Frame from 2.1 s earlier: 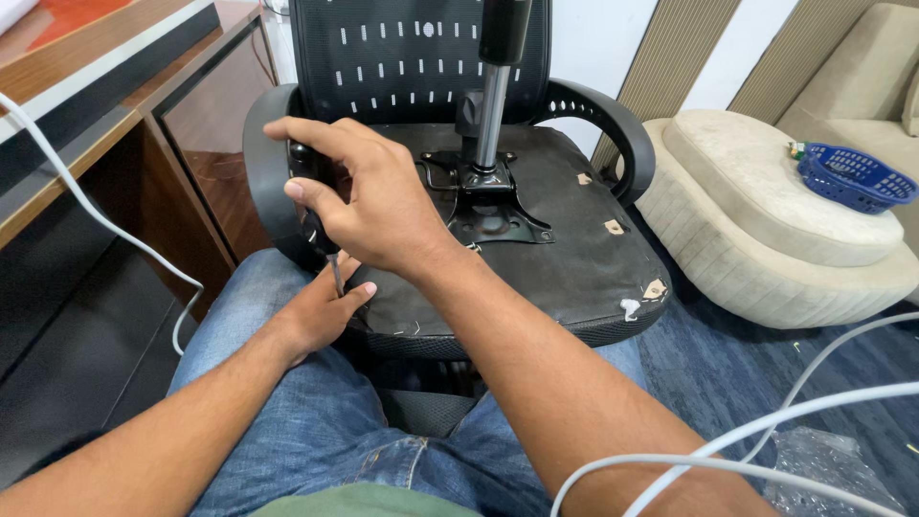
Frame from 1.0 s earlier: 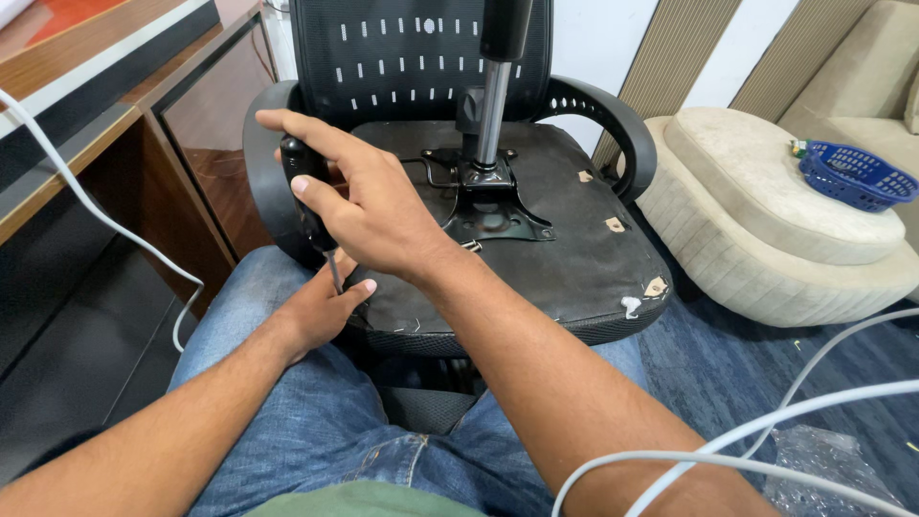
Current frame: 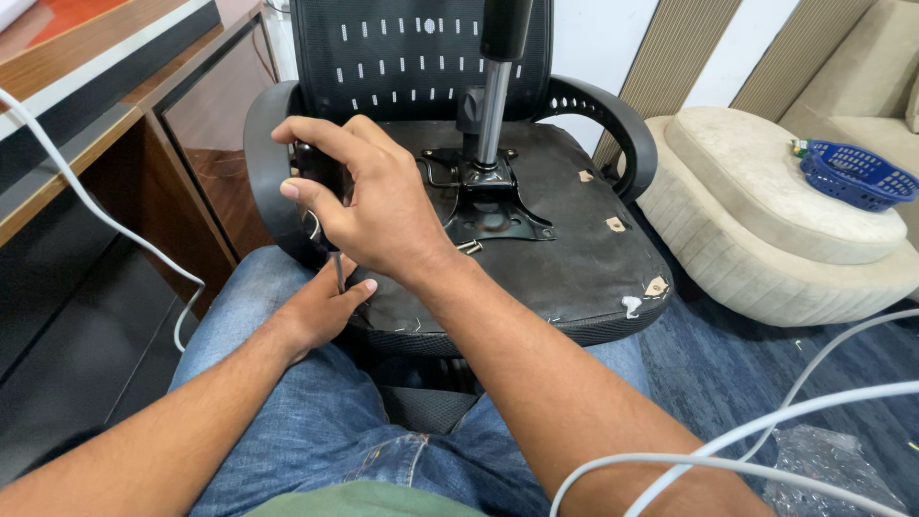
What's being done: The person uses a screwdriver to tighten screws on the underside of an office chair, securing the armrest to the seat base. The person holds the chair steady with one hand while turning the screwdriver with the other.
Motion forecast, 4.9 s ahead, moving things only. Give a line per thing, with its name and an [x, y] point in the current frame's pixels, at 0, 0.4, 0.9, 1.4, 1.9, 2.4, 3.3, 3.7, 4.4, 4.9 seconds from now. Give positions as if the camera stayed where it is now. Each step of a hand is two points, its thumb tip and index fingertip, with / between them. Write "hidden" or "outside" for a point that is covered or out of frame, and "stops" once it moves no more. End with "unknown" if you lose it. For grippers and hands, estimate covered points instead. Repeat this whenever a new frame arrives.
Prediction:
black-handled screwdriver: [319, 214] [320, 211] [311, 212] [311, 214] [325, 211] [309, 215] [315, 214] [314, 214] [399, 185] [497, 161]
left hand: [374, 282]/[359, 244] [373, 283]/[357, 239] [370, 284]/[360, 243] [372, 284]/[367, 244] [370, 283]/[354, 242] [372, 284]/[368, 240] [370, 286]/[366, 246] [367, 286]/[370, 247] [384, 286]/[375, 249] [424, 273]/[428, 249]
right hand: [284, 187]/[279, 131] [301, 175]/[269, 108] [291, 185]/[265, 117] [278, 202]/[267, 133] [297, 194]/[282, 126] [284, 193]/[251, 108] [294, 204]/[279, 122] [287, 198]/[284, 116] [379, 161]/[406, 99] [487, 122]/[521, 76]

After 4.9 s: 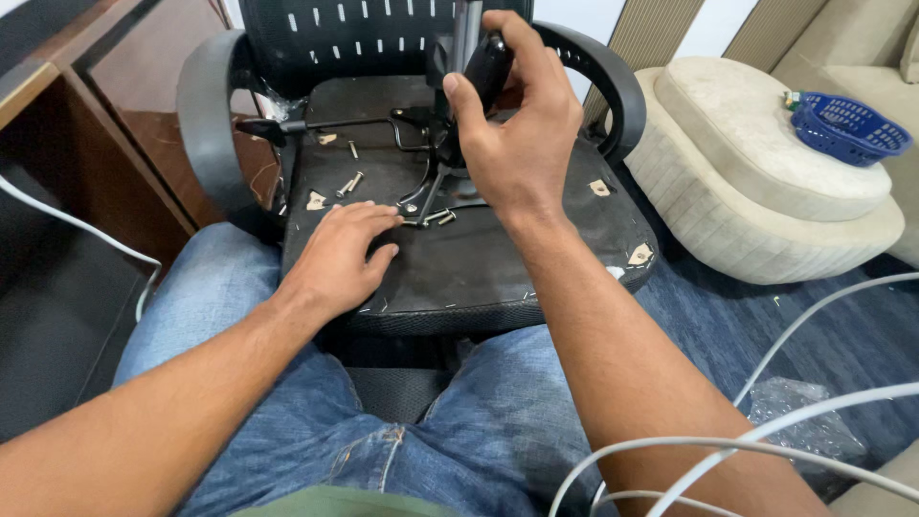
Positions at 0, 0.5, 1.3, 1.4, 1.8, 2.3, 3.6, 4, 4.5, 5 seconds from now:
black-handled screwdriver: [462, 122] [459, 116] [369, 99] [360, 95] [303, 69] [276, 77] [264, 80] stops
small silver screw: [411, 223] [408, 231] [305, 192] stops
left hand: [393, 250]/[397, 223] [400, 238]/[408, 230] [300, 198]/[300, 183] [300, 197]/[300, 183] [305, 193]/[295, 182] [301, 197]/[280, 169] [315, 195]/[297, 187] stops
right hand: [448, 75]/[485, 16] [444, 72]/[480, 15] [351, 56]/outside [341, 51]/outside [280, 37]/outside [248, 55]/outside [250, 61]/outside [252, 58]/outside [224, 71]/outside [242, 62]/outside

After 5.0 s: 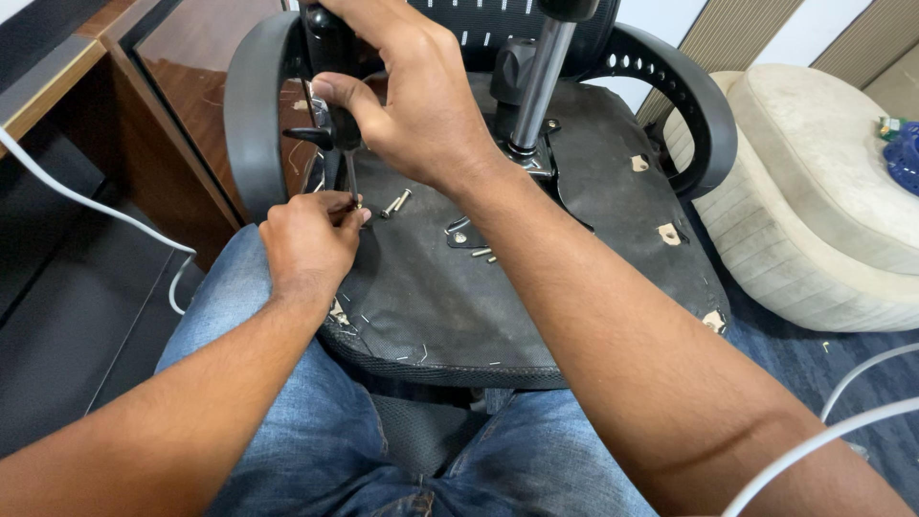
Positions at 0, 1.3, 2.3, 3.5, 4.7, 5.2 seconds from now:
left hand: [367, 216]/[353, 205] [369, 206]/[366, 198] [372, 208]/[381, 192] [374, 208]/[373, 188] [372, 192]/[364, 185] [374, 196]/[372, 195]
right hand: [317, 83]/outside [324, 72]/[335, 4] [334, 59]/outside [311, 55]/[326, 6] [309, 68]/[324, 13] [302, 53]/outside

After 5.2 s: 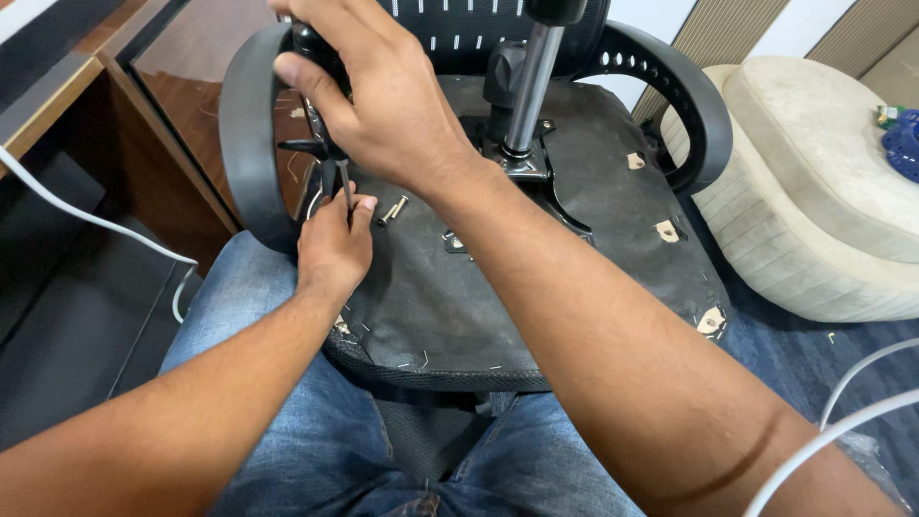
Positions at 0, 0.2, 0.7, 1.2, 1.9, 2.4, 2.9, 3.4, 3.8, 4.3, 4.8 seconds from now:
black-handled screwdriver: [329, 115] [326, 114] [331, 113] [331, 112] [335, 106] [341, 106] [340, 109] [342, 113] [350, 116] [345, 126] [350, 137]
left hand: [367, 203]/[366, 201] [366, 202]/[364, 202] [364, 200]/[362, 197] [360, 208]/[364, 191] [365, 197]/[363, 182] [367, 198]/[366, 184] [369, 195]/[368, 185] [368, 196]/[366, 187] [370, 198]/[369, 188] [371, 199]/[370, 184] [369, 205]/[368, 192]
right hand: [285, 66]/[283, 2] [301, 68]/[282, 4] [303, 57]/[301, 11] [298, 60]/[301, 16] [302, 55]/outside [315, 63]/[309, 4] [304, 59]/[307, 8] [300, 64]/[307, 12] [320, 72]/[326, 21] [316, 97]/[311, 37] [329, 109]/[319, 46]

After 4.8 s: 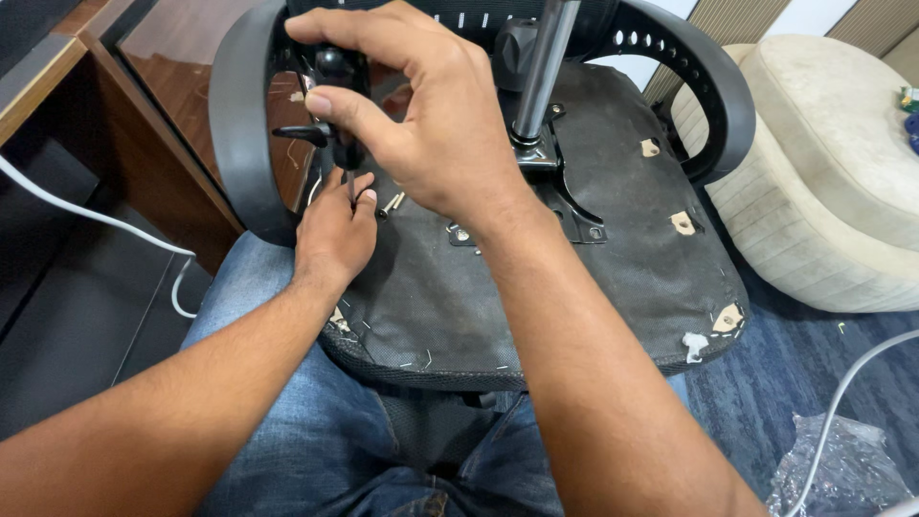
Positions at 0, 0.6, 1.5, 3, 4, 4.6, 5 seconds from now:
black-handled screwdriver: [345, 129] [353, 131] [357, 122] [362, 124] [370, 130] [363, 127] [362, 132]
right hand: [319, 98]/[306, 23] [323, 91]/[328, 35] [353, 83]/[351, 4] [351, 67]/outside [347, 84]/[350, 41] [355, 96]/[360, 33] [346, 101]/[349, 45]

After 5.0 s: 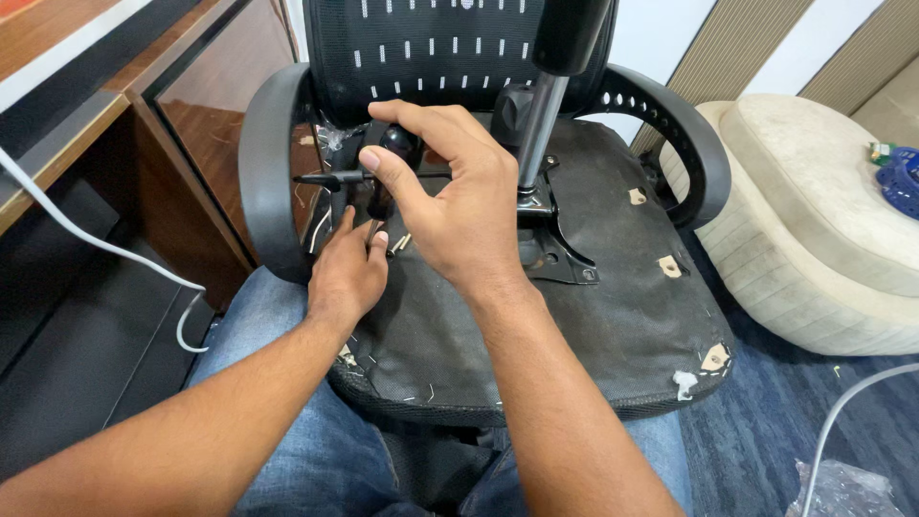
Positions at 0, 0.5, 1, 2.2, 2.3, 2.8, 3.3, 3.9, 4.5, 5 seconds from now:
right hand: [374, 159]/[378, 115] [366, 159]/[372, 107] [367, 158]/[363, 107] [374, 151]/[361, 80] [371, 150]/[361, 81] [378, 156]/[360, 83] [383, 153]/[369, 92] [377, 153]/[361, 84] [380, 146]/[364, 69] [369, 148]/[360, 77]

